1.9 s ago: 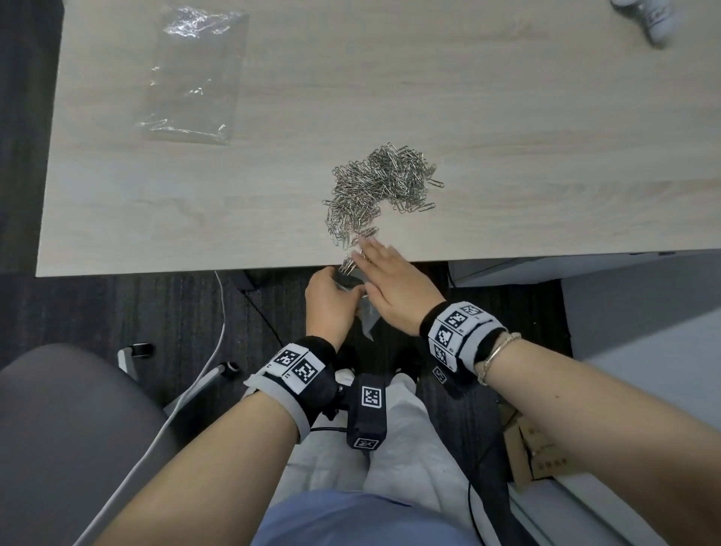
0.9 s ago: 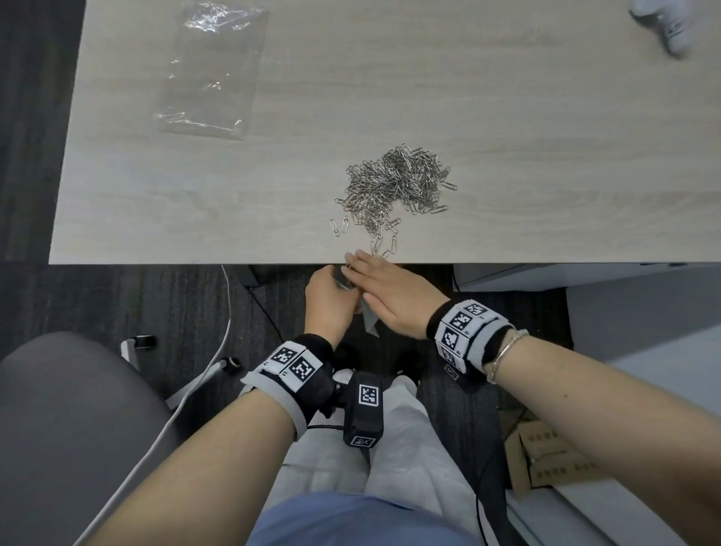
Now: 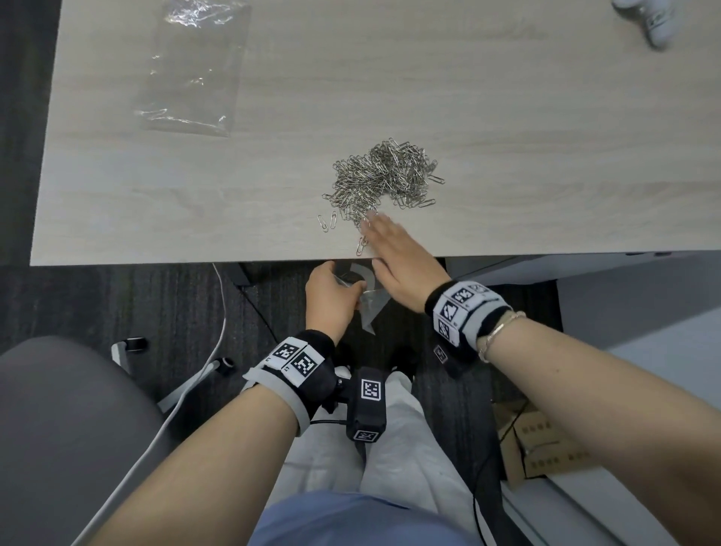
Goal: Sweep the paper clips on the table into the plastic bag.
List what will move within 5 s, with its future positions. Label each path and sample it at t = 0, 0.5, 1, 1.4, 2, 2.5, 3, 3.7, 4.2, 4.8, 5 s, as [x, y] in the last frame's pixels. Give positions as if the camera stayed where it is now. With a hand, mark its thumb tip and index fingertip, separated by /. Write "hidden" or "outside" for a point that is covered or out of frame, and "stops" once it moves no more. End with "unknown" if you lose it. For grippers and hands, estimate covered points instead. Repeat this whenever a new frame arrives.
clear zip plastic bag: [367, 293] [362, 294] [366, 294] [357, 296] [349, 302] [366, 289] [369, 288] [364, 290] [394, 288] [407, 283] [404, 289]
pile of metal paper clips: [382, 180] [383, 180] [382, 179] [381, 177] [381, 176] [382, 175] [356, 183] [363, 194] [368, 208] stops
left hand: [366, 282]/[354, 269] [362, 280]/[359, 270] [361, 281]/[353, 266] [354, 279]/[353, 271] [343, 284]/[342, 276] [352, 286]/[346, 267] [355, 286]/[345, 265] [358, 287]/[348, 270] [384, 286]/[370, 269] [398, 281]/[384, 268] [403, 282]/[386, 270]
right hand: [374, 258]/[364, 221] [370, 289]/[354, 259] [359, 243]/[350, 211] [362, 290]/[345, 265] [339, 272]/[326, 247] [416, 178]/[428, 150] [364, 174]/[360, 152] [323, 205]/[321, 180] [432, 196]/[422, 167] [442, 250]/[433, 207] [427, 270]/[416, 222]

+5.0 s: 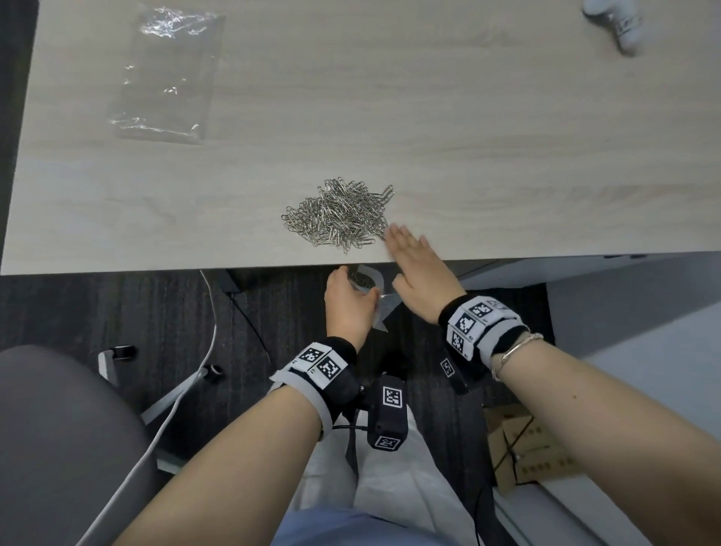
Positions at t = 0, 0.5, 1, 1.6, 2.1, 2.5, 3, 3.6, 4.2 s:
clear zip plastic bag: [377, 294] [381, 292] [371, 296] [364, 296] [360, 296] [347, 300] [351, 296] [347, 297] [338, 298]
left hand: [376, 287]/[360, 276] [375, 286]/[361, 272] [371, 287]/[358, 277] [360, 288]/[348, 274] [357, 290]/[347, 273] [347, 289]/[339, 275] [351, 291]/[341, 272] [343, 294]/[335, 276] [335, 292]/[329, 278]
right hand: [398, 275]/[387, 228] [393, 230]/[385, 190] [383, 277]/[368, 234] [385, 268]/[373, 228] [375, 280]/[355, 244] [364, 307]/[343, 272] [357, 272]/[340, 234] [346, 254]/[333, 220] [341, 291]/[326, 263]

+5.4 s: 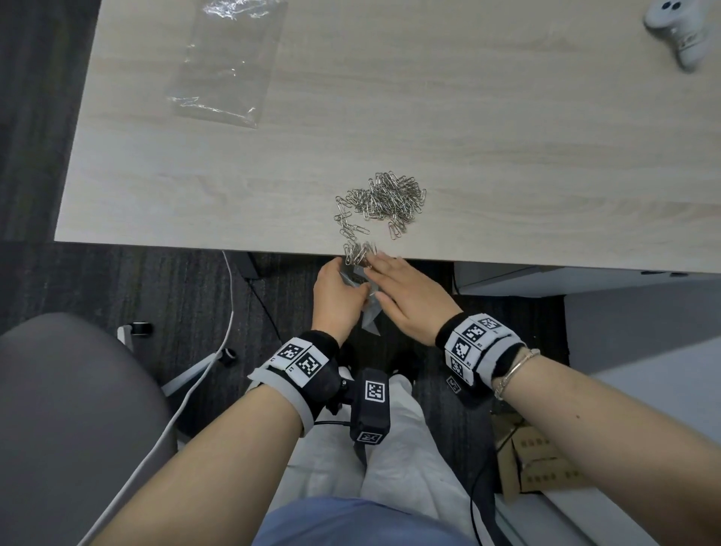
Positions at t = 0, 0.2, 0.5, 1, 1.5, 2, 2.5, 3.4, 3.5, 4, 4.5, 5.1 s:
clear zip plastic bag: [368, 295] [369, 292] [364, 295] [360, 293] [354, 294] [358, 290] [345, 295] [372, 289] [374, 288] [369, 292] [362, 292] [373, 289]
left hand: [368, 282]/[362, 270] [372, 285]/[364, 269] [364, 283]/[340, 265] [362, 280]/[345, 266] [354, 285]/[345, 266] [359, 285]/[352, 267] [339, 282]/[338, 271] [373, 282]/[363, 268] [375, 282]/[362, 268] [364, 281]/[362, 272] [359, 283]/[356, 268] [371, 283]/[359, 260]
right hand: [376, 293]/[365, 268] [376, 276]/[366, 257] [352, 260]/[347, 227] [350, 260]/[343, 230] [359, 278]/[342, 243] [352, 244]/[336, 210] [345, 284]/[328, 255] [375, 276]/[365, 246] [380, 265]/[376, 231] [374, 294]/[358, 267] [364, 283]/[349, 253] [353, 234]/[352, 202]

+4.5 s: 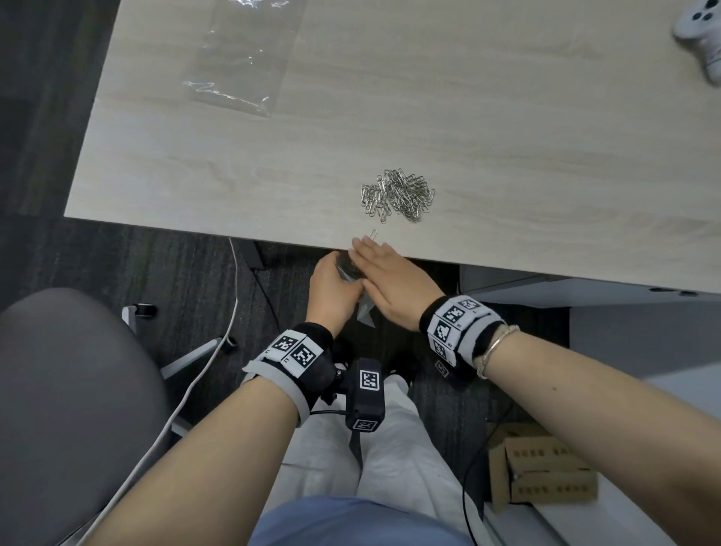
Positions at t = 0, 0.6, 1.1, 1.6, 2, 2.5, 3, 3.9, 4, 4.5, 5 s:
clear zip plastic bag: [363, 288] [374, 286] [378, 283] [373, 288] [394, 287] [396, 291] [391, 293] [388, 289] [390, 287] [374, 285] [380, 283]
left hand: [360, 279]/[359, 264] [373, 280]/[362, 256] [372, 282]/[365, 259] [366, 278]/[368, 266] [387, 285]/[376, 258] [395, 285]/[386, 259] [387, 281]/[385, 263] [387, 279]/[386, 263] [392, 284]/[391, 265] [376, 280]/[360, 256] [375, 282]/[360, 256]
right hand: [365, 279]/[352, 248] [358, 229]/[359, 197] [392, 236]/[386, 211] [375, 289]/[362, 261] [408, 204]/[404, 177] [398, 249]/[400, 209] [394, 293]/[384, 264] [393, 297]/[384, 265] [399, 277]/[392, 243] [379, 259]/[377, 223] [398, 235]/[392, 201]

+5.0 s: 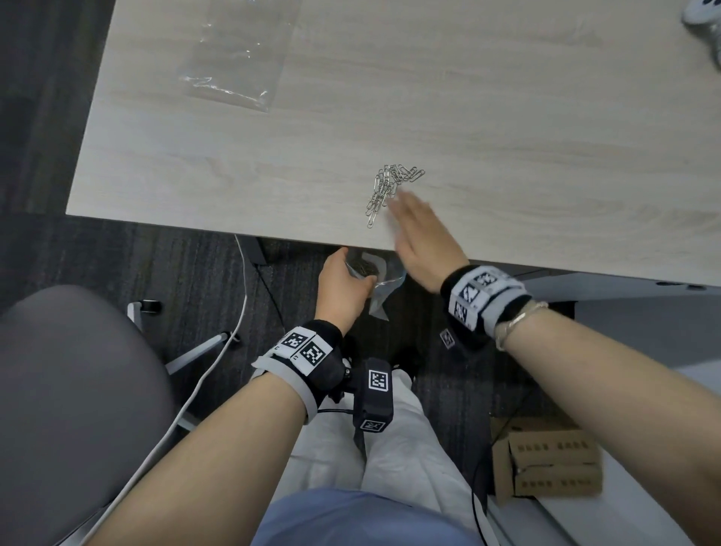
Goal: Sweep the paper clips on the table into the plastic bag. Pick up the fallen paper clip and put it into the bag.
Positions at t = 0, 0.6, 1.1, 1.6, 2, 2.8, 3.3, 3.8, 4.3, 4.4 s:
clear zip plastic bag: [380, 278] [374, 278] [367, 285] [375, 280] [365, 282] [377, 288] [467, 318] [564, 371] [588, 386] [580, 379]
pile of metal paper clips: [389, 187] [374, 219] [383, 221] [380, 224] [356, 251] [418, 292] [456, 317] [566, 366] [596, 384] [583, 376]
left hand: [375, 278]/[360, 251] [370, 276]/[354, 249] [368, 278]/[355, 253] [368, 278]/[348, 249] [365, 275]/[350, 253] [371, 290]/[354, 254] [444, 306]/[475, 284] [547, 329]/[565, 336] [582, 350]/[590, 341] [580, 351]/[585, 340]
right hand: [398, 230]/[392, 195] [382, 231]/[373, 196] [377, 281]/[362, 250] [402, 209]/[402, 176] [371, 277]/[358, 244] [407, 284]/[390, 268] [494, 355]/[469, 333] [595, 399]/[588, 392] [604, 421]/[596, 410] [593, 414]/[582, 403]

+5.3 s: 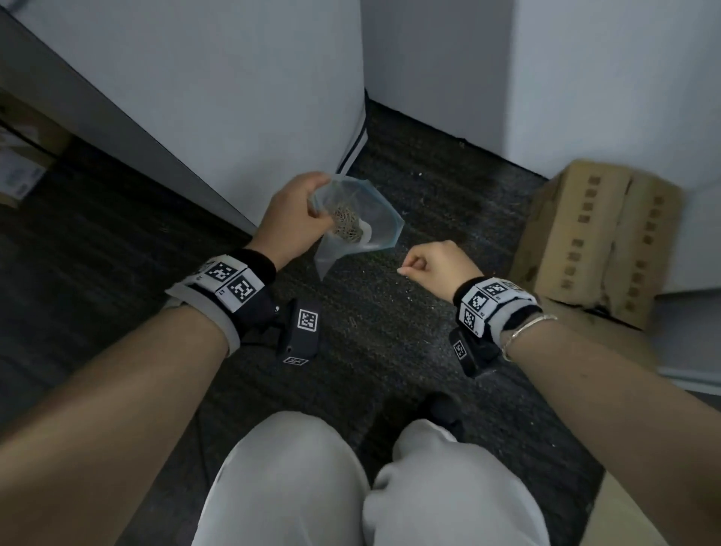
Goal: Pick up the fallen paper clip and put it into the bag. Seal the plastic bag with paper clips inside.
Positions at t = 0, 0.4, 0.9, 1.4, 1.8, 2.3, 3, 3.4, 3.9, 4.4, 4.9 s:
clear zip plastic bag: [356, 221] [357, 234] [356, 245] [343, 246] [350, 246] [372, 241] outside hidden hidden hidden hidden
pile of metal paper clips: [347, 222] [349, 234] [349, 244] [346, 246] [348, 246] [369, 243] outside hidden hidden hidden hidden
single metal paper clip: hidden hidden [349, 314] [343, 311] [373, 294] [384, 237] hidden hidden hidden hidden hidden
left hand: [325, 214]/[329, 174] [332, 234]/[344, 200] [335, 247]/[345, 214] [318, 248]/[326, 217] [323, 245]/[334, 215] [353, 221]/[377, 198] outside unknown
right hand: [399, 271]/[406, 274] [364, 301]/[367, 302] [359, 322]/[351, 319] [356, 318]/[350, 316] [375, 298]/[374, 298] [383, 240]/[391, 239] outside unknown

